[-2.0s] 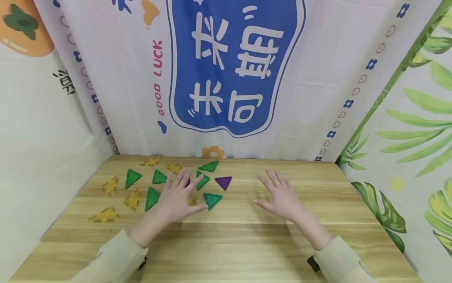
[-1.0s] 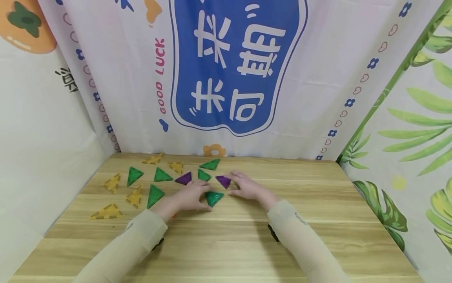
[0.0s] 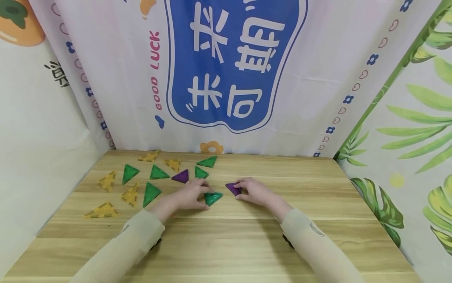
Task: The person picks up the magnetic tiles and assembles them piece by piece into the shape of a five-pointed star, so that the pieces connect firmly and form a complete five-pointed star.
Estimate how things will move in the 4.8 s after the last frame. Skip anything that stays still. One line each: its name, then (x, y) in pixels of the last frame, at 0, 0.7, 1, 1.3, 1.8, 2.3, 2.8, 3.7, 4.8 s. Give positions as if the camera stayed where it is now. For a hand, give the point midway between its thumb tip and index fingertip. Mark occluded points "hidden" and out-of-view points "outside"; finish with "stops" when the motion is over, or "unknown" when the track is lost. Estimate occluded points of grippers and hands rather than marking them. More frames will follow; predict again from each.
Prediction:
teal triangular magnetic tile: (212, 198) (222, 201) (225, 201) (230, 201) (229, 199) (231, 203) (233, 207) stops
purple triangular magnetic tile: (234, 189) (238, 196) (239, 196) (240, 196) (239, 195) (241, 198) stops
yellow triangular magnetic tile: (189, 194) (189, 194) (189, 194) (189, 194) (188, 196) (187, 197) (188, 198) (205, 200) (216, 199)
left hand: (206, 199) (212, 202) (216, 202) (220, 201) (204, 193) (181, 195) (181, 197) (198, 197) (211, 197)
right hand: (229, 192) (234, 198) (235, 199) (235, 199) (236, 199) (238, 200) (237, 200) (235, 203) (235, 203)

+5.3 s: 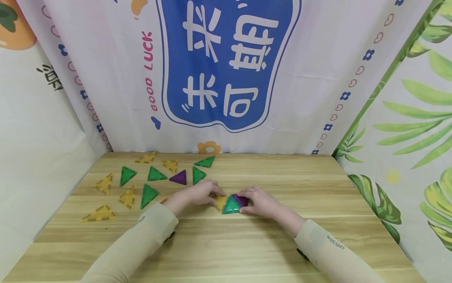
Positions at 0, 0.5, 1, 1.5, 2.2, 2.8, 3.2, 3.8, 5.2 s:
orange triangular magnetic tile: (164, 201) (164, 201) (164, 201) (162, 209) (164, 206) (193, 187) (214, 181) (235, 186) (239, 192)
left hand: (216, 199) (197, 195) (165, 199) (160, 206) (164, 196) (190, 177) (209, 173) (229, 177) (206, 175)
right hand: (232, 202) (232, 203) (232, 204) (233, 205) (241, 204) stops

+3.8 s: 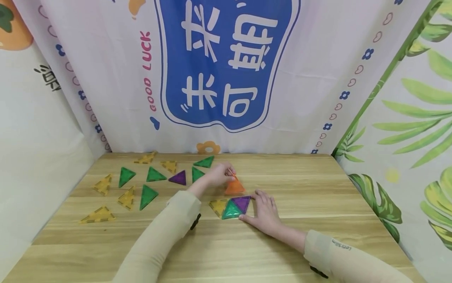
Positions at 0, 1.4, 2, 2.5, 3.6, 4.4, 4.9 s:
purple triangular magnetic tile: (179, 178) hidden (181, 177) (181, 179) (186, 178) (216, 188) (219, 193)
left hand: (229, 177) (206, 175) (180, 176) (178, 177) (185, 171) (213, 179) (217, 185)

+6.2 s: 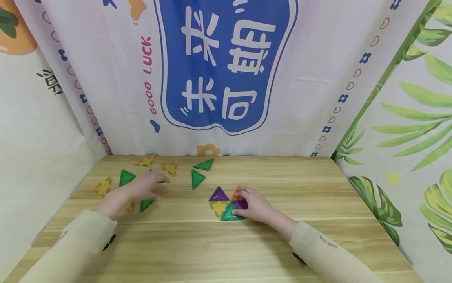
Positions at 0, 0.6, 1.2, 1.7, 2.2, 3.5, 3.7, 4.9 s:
teal triangular magnetic tile: (230, 213) (234, 215) (252, 210) (264, 206) (269, 205) (263, 207) stops
purple triangular magnetic tile: (240, 205) (244, 207) (262, 202) (275, 199) hidden (282, 196) stops
yellow triangular magnetic tile: (219, 208) (222, 211) (241, 206) (255, 202) (259, 199) (260, 197) (260, 197) hidden
orange triangular magnetic tile: (237, 194) (239, 196) (257, 192) (269, 188) (272, 188) (277, 186) stops
purple triangular magnetic tile: (219, 195) (222, 197) (239, 193) (251, 189) (256, 187) stops
green triangular magnetic tile: (145, 204) (146, 199) (154, 197) (162, 195) (168, 194) stops
green triangular magnetic tile: (197, 178) (197, 178) (197, 178) (197, 178) (197, 178) (195, 179) (196, 180) (221, 191)
left hand: (160, 189) (144, 199) (152, 197) (161, 195) (167, 193) stops

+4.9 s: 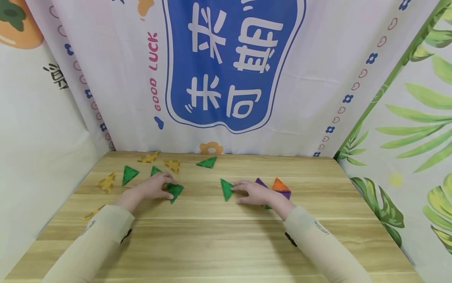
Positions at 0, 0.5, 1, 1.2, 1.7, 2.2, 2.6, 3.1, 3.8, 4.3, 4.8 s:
green triangular magnetic tile: (175, 191) (175, 190) (175, 191) (176, 190) (178, 190) (187, 189) (197, 190) (196, 191) (204, 187) (207, 187) (215, 187)
left hand: (170, 190) (170, 190) (170, 190) (170, 190) (173, 189) (181, 187) (189, 187) (188, 186) (196, 186) (201, 187) (210, 188)

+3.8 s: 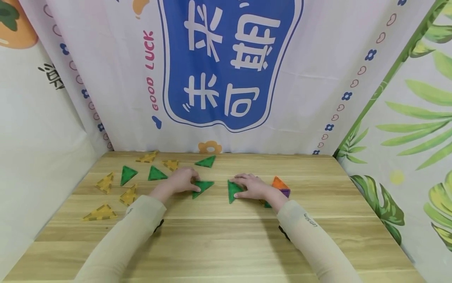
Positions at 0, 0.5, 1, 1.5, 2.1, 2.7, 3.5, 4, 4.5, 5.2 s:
green triangular magnetic tile: (202, 187) (205, 186) (213, 186) (224, 187) (224, 186) (227, 182) (230, 176) stops
green triangular magnetic tile: (233, 190) (233, 189) (233, 189) (233, 187) (234, 185) (237, 181) (237, 176) stops
green triangular magnetic tile: (206, 162) (206, 162) (206, 162) (206, 162) (209, 161) (206, 169) (213, 188) (212, 190) (216, 197) (223, 202)
green triangular magnetic tile: (156, 174) (156, 174) (156, 174) (156, 174) (156, 174) (156, 174) (156, 174) (156, 174) (159, 175) (168, 185)
left hand: (194, 186) (200, 187) (209, 188) (219, 188) (204, 174) (199, 181) (205, 203) (172, 183) (156, 178) (167, 188)

